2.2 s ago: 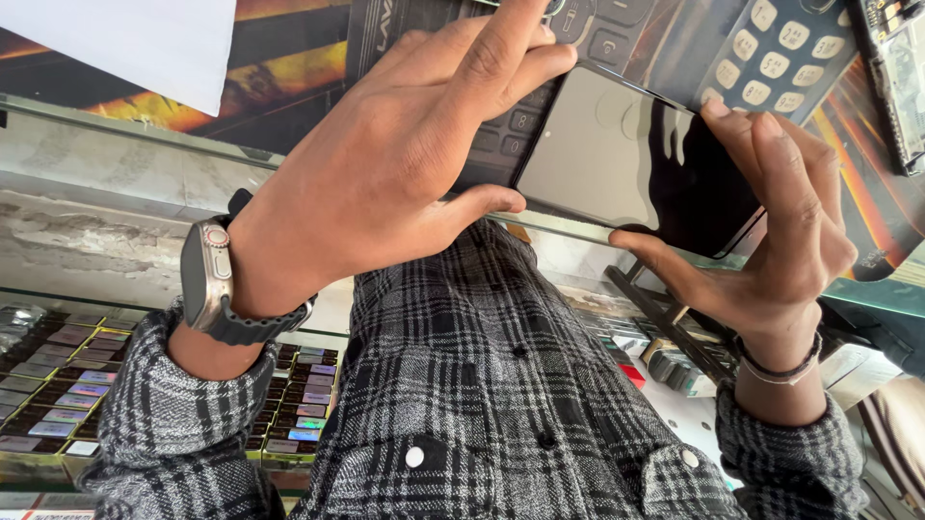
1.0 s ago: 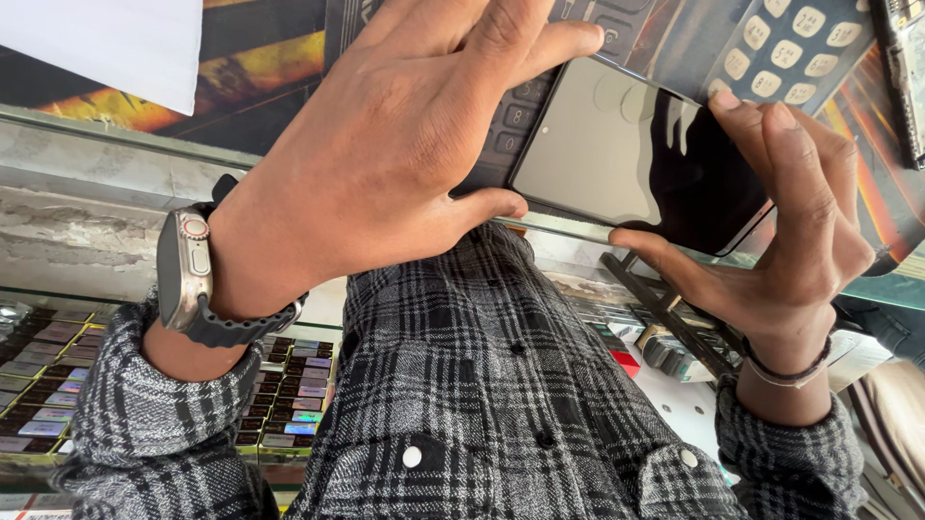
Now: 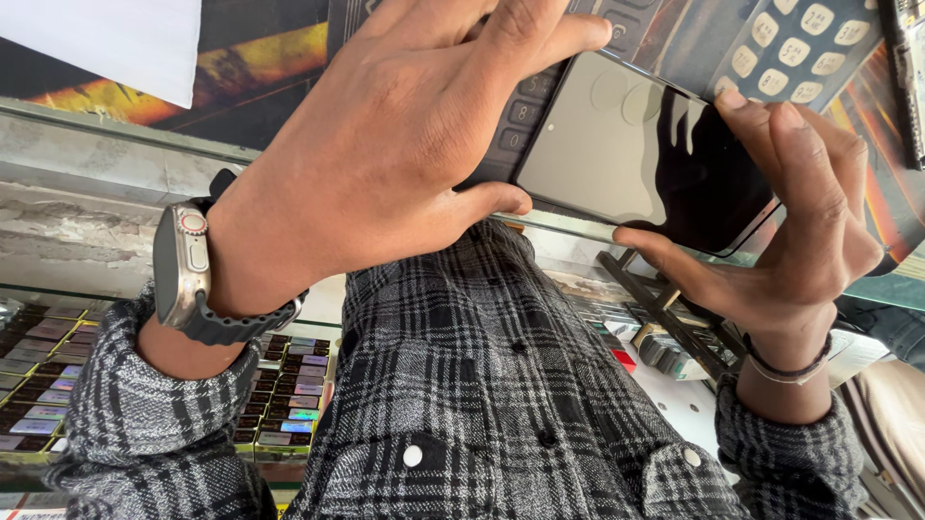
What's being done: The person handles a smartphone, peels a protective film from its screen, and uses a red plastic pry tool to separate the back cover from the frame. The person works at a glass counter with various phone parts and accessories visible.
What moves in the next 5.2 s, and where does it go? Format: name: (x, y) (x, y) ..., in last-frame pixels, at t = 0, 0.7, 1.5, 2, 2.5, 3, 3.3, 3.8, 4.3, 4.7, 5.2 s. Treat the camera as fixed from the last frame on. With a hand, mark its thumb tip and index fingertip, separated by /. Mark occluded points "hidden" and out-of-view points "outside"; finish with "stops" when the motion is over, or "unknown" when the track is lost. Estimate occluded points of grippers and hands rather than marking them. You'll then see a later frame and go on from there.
phone display panel with yellow back: (646, 153) (642, 154) (662, 162) (672, 161) (678, 159) (686, 157) (681, 156) (680, 158) (686, 163) (704, 174) (709, 186)
left hand: (521, 193)/outside (520, 210)/(571, 14) (520, 191)/outside (510, 208)/(609, 28) (518, 203)/(620, 12) (533, 195)/(633, 0) (525, 195)/(625, 20) (522, 194)/(615, 34) (527, 188)/outside (547, 207)/(670, 45) (570, 222)/(724, 26)
right hand: (634, 228)/(778, 111) (633, 226)/(780, 103) (681, 242)/(831, 112) (705, 252)/(890, 144) (709, 241)/(870, 157) (713, 246)/(850, 159) (714, 249)/(868, 160) (713, 256)/(885, 150) (703, 265)/outside (696, 259)/outside (700, 263)/outside

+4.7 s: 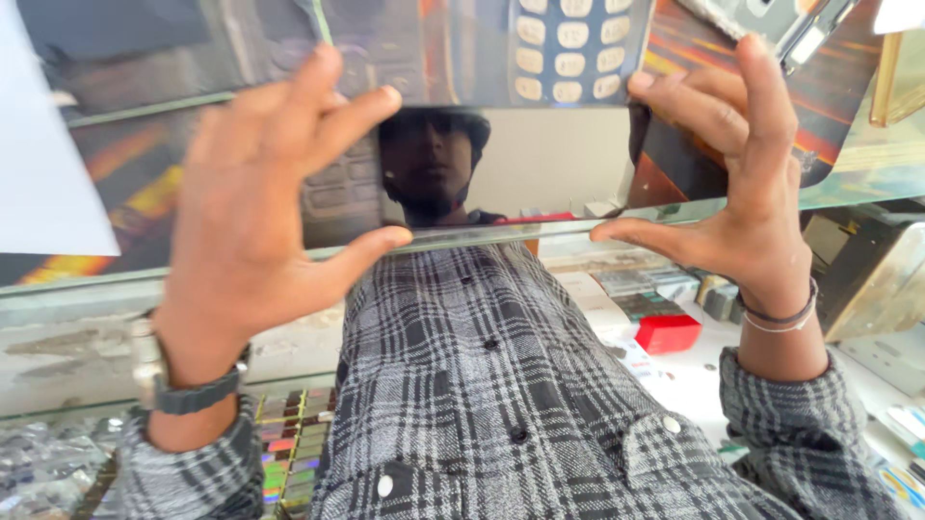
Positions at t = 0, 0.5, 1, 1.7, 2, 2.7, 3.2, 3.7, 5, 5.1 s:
phone display panel with yellow back: (506, 165) (513, 174) (514, 176) (510, 173) (509, 171) (511, 170) (512, 175) (528, 207) (518, 286) (516, 295)
left hand: (397, 241)/(361, 94) (415, 249)/(359, 77) (397, 210)/(362, 86) (396, 215)/(387, 107) (392, 218)/(383, 109) (399, 216)/(383, 114) (401, 224)/(394, 109) (481, 215)/(476, 125) (435, 215)/(610, 213) (393, 250)/(632, 231)
right hand: (593, 227)/(749, 49) (596, 229)/(723, 74) (583, 230)/(704, 83) (591, 227)/(622, 168) (589, 224)/(621, 161) (593, 222)/(625, 161) (584, 228)/(650, 117) (597, 249)/(653, 160) (627, 195)/(651, 80) (599, 182)/(635, 73)

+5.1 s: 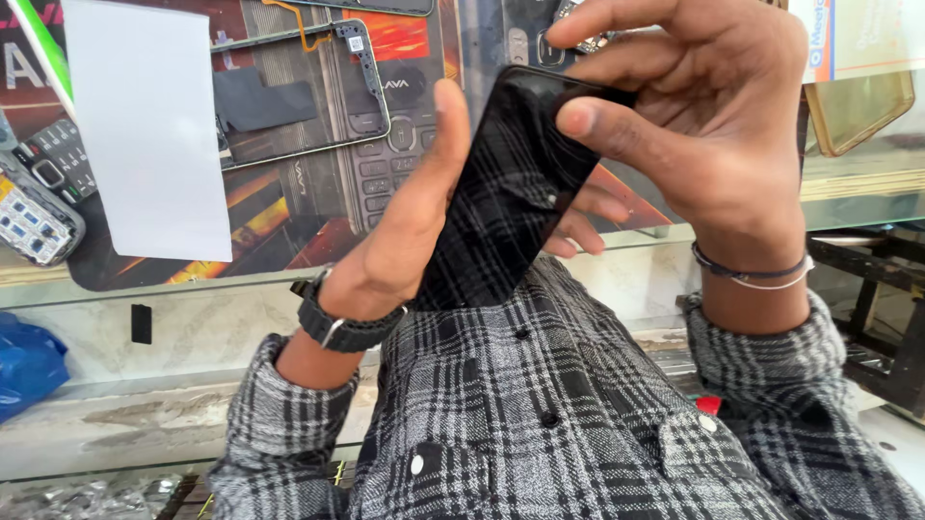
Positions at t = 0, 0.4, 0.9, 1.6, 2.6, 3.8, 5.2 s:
phone display panel with yellow back: (516, 191) (471, 144) (485, 159) (506, 160) (499, 175) (464, 166) (501, 273)
left hand: (426, 108)/(608, 155) (319, 169)/(527, 101) (346, 225)/(527, 171) (401, 215)/(559, 126) (382, 220)/(543, 172) (335, 157)/(514, 149) (424, 152)/(561, 210)
right hand: (570, 97)/(584, 20) (561, 192)/(581, 169) (553, 191)/(571, 152) (601, 167)/(579, 161) (600, 178)/(574, 168) (639, 186)/(623, 190) (552, 185)/(534, 152)

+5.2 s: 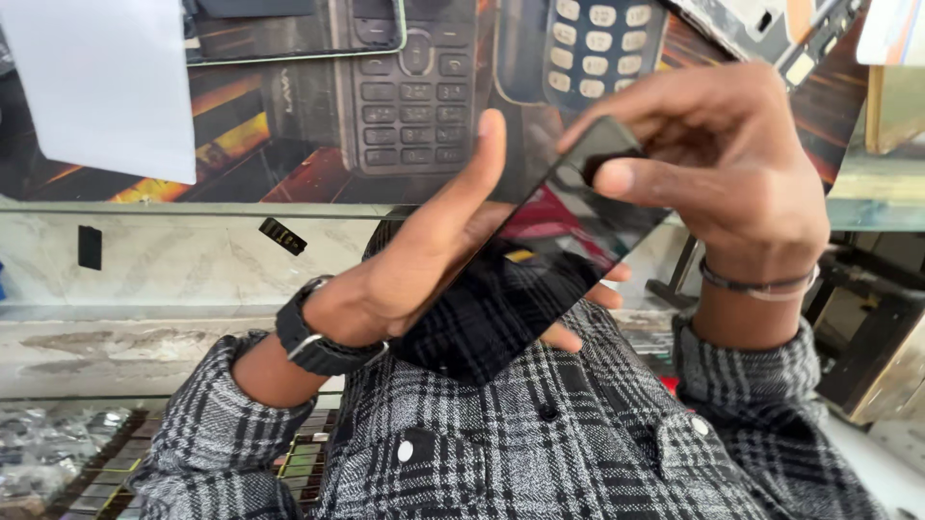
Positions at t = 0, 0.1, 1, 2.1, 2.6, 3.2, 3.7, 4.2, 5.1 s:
phone display panel with yellow back: (532, 260) (527, 246) (417, 164) (455, 193) (463, 192) (470, 189) (447, 169) (422, 154) (442, 164)
left hand: (469, 118)/(598, 193) (417, 142)/(585, 251) (247, 241)/(481, 48) (284, 212)/(550, 128) (320, 277)/(331, 237) (328, 271)/(360, 254) (266, 216)/(424, 148) (250, 162)/(476, 129) (259, 195)/(484, 139)
right hand: (600, 168)/(584, 127) (630, 166)/(616, 127) (559, 257)/(611, 185) (602, 222)/(582, 197) (604, 218)/(580, 180) (599, 195)/(577, 177) (587, 200)/(580, 186) (585, 219)/(584, 174) (567, 225)/(573, 185)

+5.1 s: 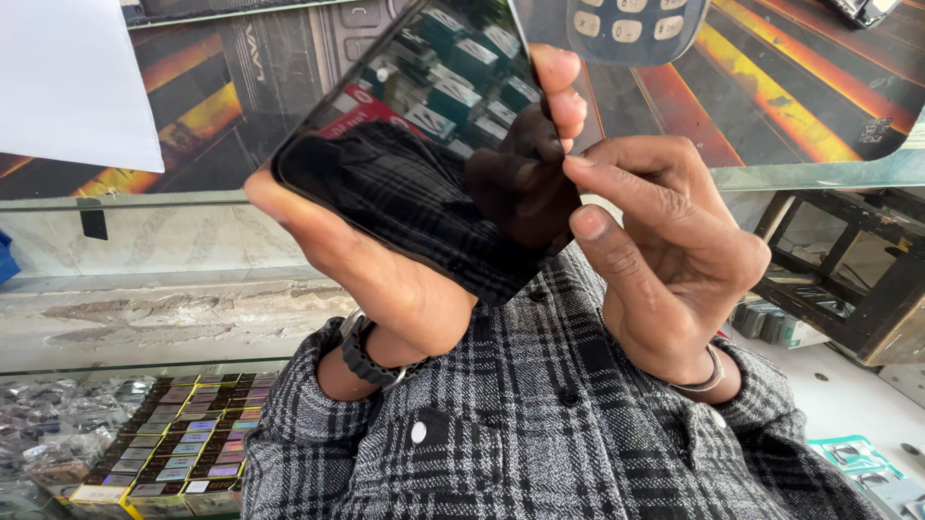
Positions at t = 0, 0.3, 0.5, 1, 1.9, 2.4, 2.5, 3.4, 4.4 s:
phone display panel with yellow back: (438, 152) (442, 159) (453, 160) (460, 160) (446, 162) (447, 158) (449, 157) (462, 164) (553, 56)
left hand: (228, 198)/(487, 122) (262, 225)/(414, 142) (282, 227)/(378, 152) (287, 212)/(490, 135) (254, 203)/(433, 140) (269, 156)/(442, 101) (268, 148)/(432, 95) (285, 127)/(521, 111) (472, 140)/(462, 13)
right hand: (582, 215)/(588, 170) (610, 201)/(588, 163) (615, 190)/(587, 176) (618, 180)/(585, 180) (641, 195)/(613, 184) (611, 201)/(611, 180) (600, 204)/(596, 179) (657, 168)/(627, 186) (713, 171)/(603, 55)

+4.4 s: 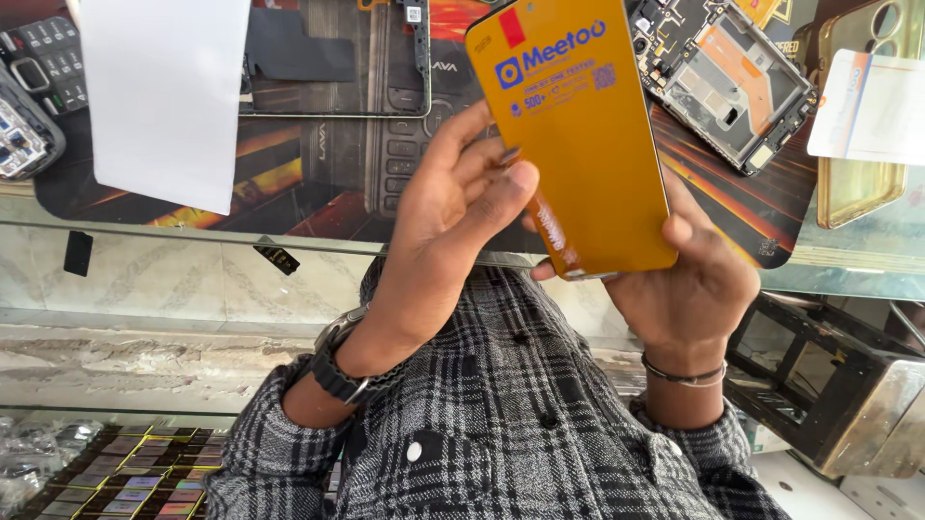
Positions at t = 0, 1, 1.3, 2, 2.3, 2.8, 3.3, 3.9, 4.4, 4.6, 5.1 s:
phone display panel with yellow back: (574, 130) (530, 180) (528, 177) (512, 180) (513, 179) (556, 183) (585, 141) (533, 81) (520, 86) stops
phone chassis with exposed circuit board: (720, 75) (720, 75) (720, 75) (720, 75) (720, 75) (720, 75) (720, 75) (720, 75) (678, 90) (695, 91) (421, 255)
left hand: (521, 172)/(512, 95) (471, 226)/(438, 151) (489, 242)/(430, 134) (418, 191)/(408, 123) (430, 172)/(417, 114) (499, 158)/(494, 104) (525, 197)/(515, 144) (518, 217)/(513, 186) (510, 212)/(507, 188) (511, 216)/(511, 192) (301, 261)/(456, 163)
right hand: (680, 220)/(603, 138) (627, 222)/(642, 156) (617, 230)/(638, 166) (600, 237)/(620, 177) (586, 262)/(621, 168) (578, 271)/(660, 163) (609, 216)/(739, 146) (575, 162)/(683, 101) (707, 154)/(803, 43) (723, 148)/(812, 51) (481, 253)/(473, 242)

